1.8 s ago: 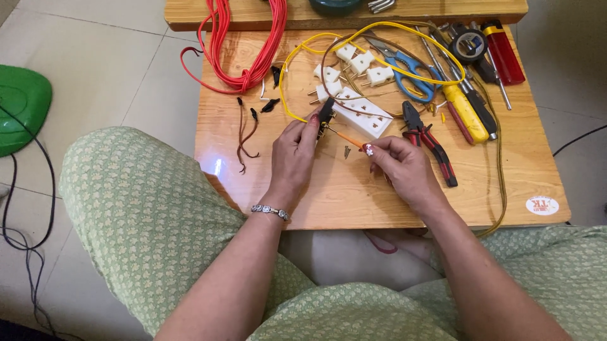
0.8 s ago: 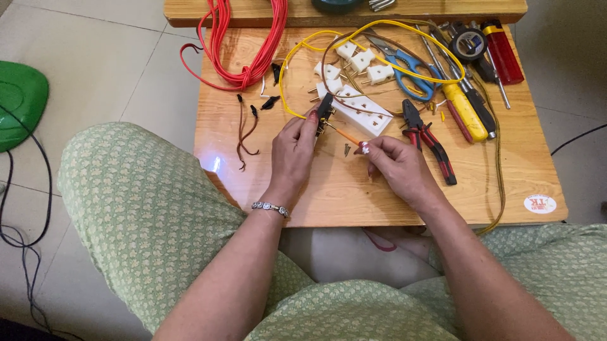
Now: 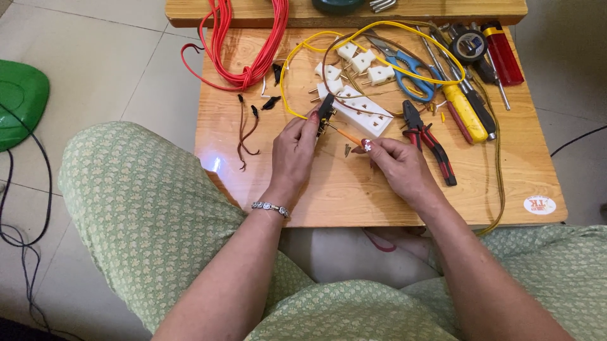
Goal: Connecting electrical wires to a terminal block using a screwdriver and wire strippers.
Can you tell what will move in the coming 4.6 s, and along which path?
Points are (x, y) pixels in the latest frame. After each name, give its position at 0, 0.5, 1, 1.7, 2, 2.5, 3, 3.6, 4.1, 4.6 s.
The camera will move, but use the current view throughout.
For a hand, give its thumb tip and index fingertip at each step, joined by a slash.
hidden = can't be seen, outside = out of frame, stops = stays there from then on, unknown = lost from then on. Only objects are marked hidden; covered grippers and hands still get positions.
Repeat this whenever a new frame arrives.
black terminal block with brass contacts: (324, 114) (325, 115) (326, 116) (310, 115) (298, 118) (321, 126) (325, 129) (328, 133) stops
yellow wire: (287, 59) (287, 58) (287, 59) (285, 60) (290, 57) (295, 59) (303, 62) (303, 63) (293, 60) (293, 61)
left hand: (316, 116)/(322, 139) (315, 118)/(322, 140) (316, 119)/(325, 134) (296, 110)/(312, 128) (278, 104)/(295, 105) (304, 112)/(318, 110) (304, 109)/(340, 116) (309, 112)/(344, 120) (313, 115)/(336, 125) (317, 115)/(339, 130)
right hand: (366, 147)/(361, 154) (365, 148)/(361, 154) (367, 144)/(362, 155) (366, 141)/(362, 145) (361, 152)/(371, 143) (370, 133)/(371, 116) (345, 141)/(338, 132) (345, 146)/(342, 153) (366, 134)/(359, 110) (360, 133)/(357, 126)

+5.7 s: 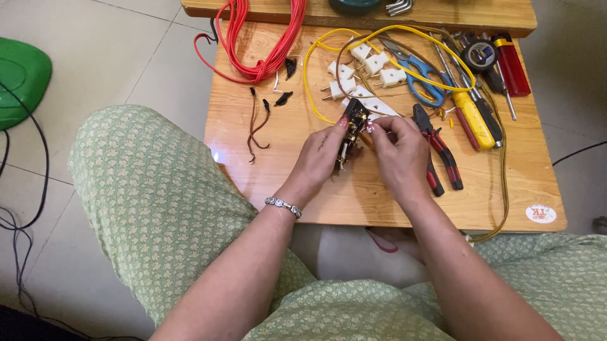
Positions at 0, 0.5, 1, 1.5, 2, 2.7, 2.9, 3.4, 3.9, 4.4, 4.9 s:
left hand: (349, 121)/(355, 155) (336, 114)/(353, 138) (342, 114)/(353, 136) (347, 118)/(353, 135) (342, 119)/(352, 144) (342, 119)/(354, 147) (334, 115)/(352, 137) (349, 120)/(359, 155) (328, 115)/(346, 124) (322, 114)/(338, 118) (327, 115)/(344, 122)
right hand: (374, 130)/(373, 128) (366, 132)/(363, 131) (360, 134)/(360, 130) (366, 134)/(365, 130) (366, 133)/(363, 131) (364, 132)/(362, 133) (368, 128)/(365, 129) (364, 128)/(368, 128) (374, 127)/(369, 123) (366, 136)/(364, 127) (364, 130)/(364, 126)

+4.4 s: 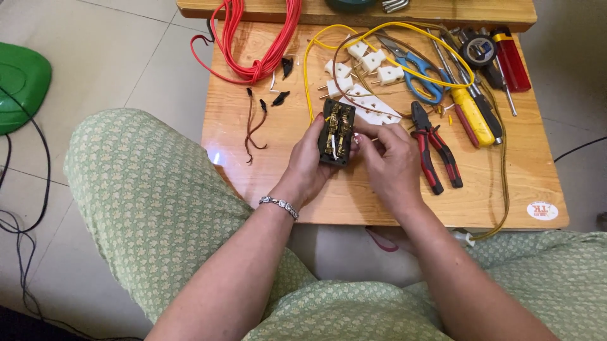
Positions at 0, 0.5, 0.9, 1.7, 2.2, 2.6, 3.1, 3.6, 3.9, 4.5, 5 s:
left hand: (317, 116)/(334, 120) (323, 117)/(340, 124) (324, 118)/(340, 126) (325, 117)/(341, 127) (329, 116)/(348, 131) (341, 120)/(354, 128) (331, 115)/(351, 137) (325, 115)/(348, 129) (326, 114)/(348, 131) (332, 116)/(354, 133) (334, 115)/(352, 135)
right hand: (361, 138)/(359, 128) (359, 131)/(359, 127) (366, 124)/(363, 122) (361, 133)/(358, 125) (365, 134)/(362, 123) (362, 130)/(358, 120) (361, 129)/(359, 125) (373, 133)/(373, 130) (366, 127)/(366, 123) (361, 134)/(361, 129) (366, 129)/(360, 130)

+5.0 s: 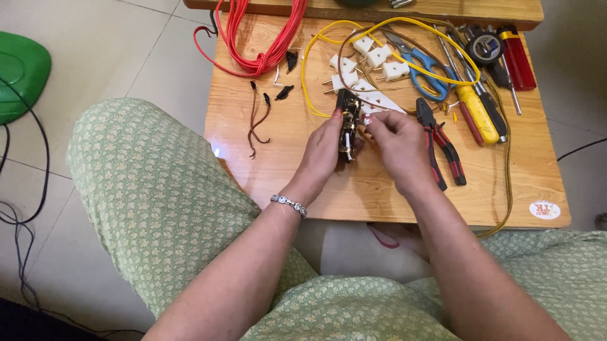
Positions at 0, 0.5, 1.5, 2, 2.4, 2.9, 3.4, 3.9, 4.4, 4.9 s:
black terminal block with brass contacts: (348, 126) (346, 129) (357, 133) (353, 129) (349, 131) (332, 124) (321, 117) (322, 113) (327, 113) (331, 113)
small orange screwdriver: (374, 145) (374, 145) (374, 145) (374, 145) (374, 145) (374, 145) (375, 143) (390, 128) (390, 125) (393, 128)
left hand: (339, 110)/(356, 131) (336, 108)/(356, 129) (352, 122)/(361, 145) (349, 119)/(360, 144) (343, 114)/(357, 136) (315, 107)/(327, 107) (305, 97)/(326, 102) (309, 100)/(325, 112) (315, 98)/(332, 115) (325, 102)/(337, 119)
right hand: (371, 125)/(365, 126) (368, 134)/(360, 116) (375, 139)/(374, 137) (366, 127)/(368, 126) (364, 126)/(365, 127) (378, 125)/(374, 118) (368, 150)/(375, 141) (377, 137)/(373, 126) (381, 131)/(375, 122) (383, 134)/(378, 126)

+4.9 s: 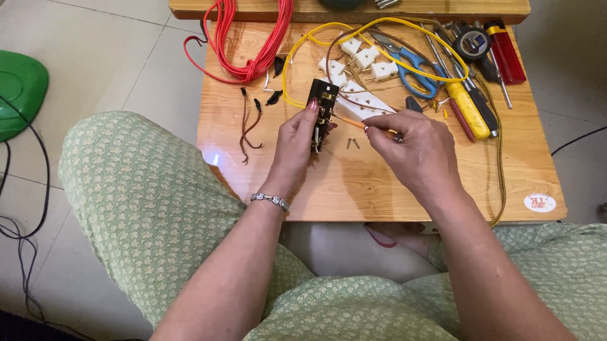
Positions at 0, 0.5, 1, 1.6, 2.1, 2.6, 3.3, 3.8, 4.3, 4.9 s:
black terminal block with brass contacts: (321, 114) (322, 114) (328, 113) stops
small orange screwdriver: (363, 126) (366, 126) (367, 136) (366, 143) (368, 145) (367, 142) (366, 143) stops
left hand: (314, 103)/(327, 120) (314, 103)/(327, 122) (329, 113)/(325, 140) (332, 113)/(323, 142) (333, 114)/(326, 139) (332, 114)/(322, 141) (331, 113)/(320, 141) (331, 115)/(328, 138) stops
right hand: (372, 133)/(368, 125) (376, 133)/(369, 124) (379, 145)/(370, 135) (369, 154)/(365, 143) (366, 155)/(364, 139) (365, 154)/(362, 139) (361, 154)/(362, 144) (359, 155)/(362, 145) (359, 154)/(363, 144) (362, 149)/(359, 146)

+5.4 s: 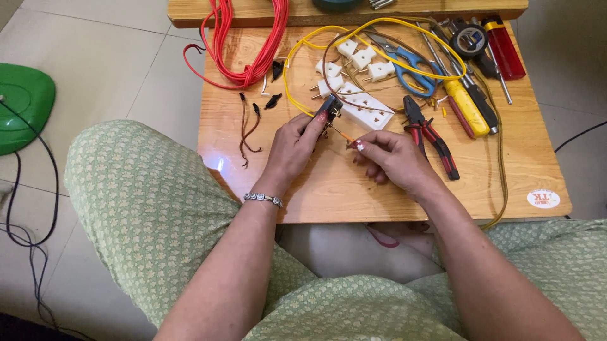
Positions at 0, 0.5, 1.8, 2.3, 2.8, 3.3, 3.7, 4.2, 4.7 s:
black terminal block with brass contacts: (327, 115) (327, 115) (328, 116) (330, 116) (331, 117) (300, 114) (323, 124) stops
yellow wire: (289, 56) (288, 57) (287, 58) (289, 57) (290, 57) (293, 53) (302, 53) stops
left hand: (323, 117)/(319, 143) (324, 119)/(319, 145) (325, 121)/(320, 145) (325, 121)/(318, 146) (329, 122)/(321, 147) (277, 97)/(305, 97) (303, 103)/(328, 112) (310, 103)/(338, 122) (293, 102)/(334, 123)
right hand: (360, 147)/(356, 147) (359, 149)/(354, 150) (356, 150)/(352, 150) (354, 153)/(350, 151) (357, 151)/(351, 154) (356, 152)/(358, 126) (346, 134)/(344, 112) (340, 124)/(339, 116) (341, 123)/(341, 121)

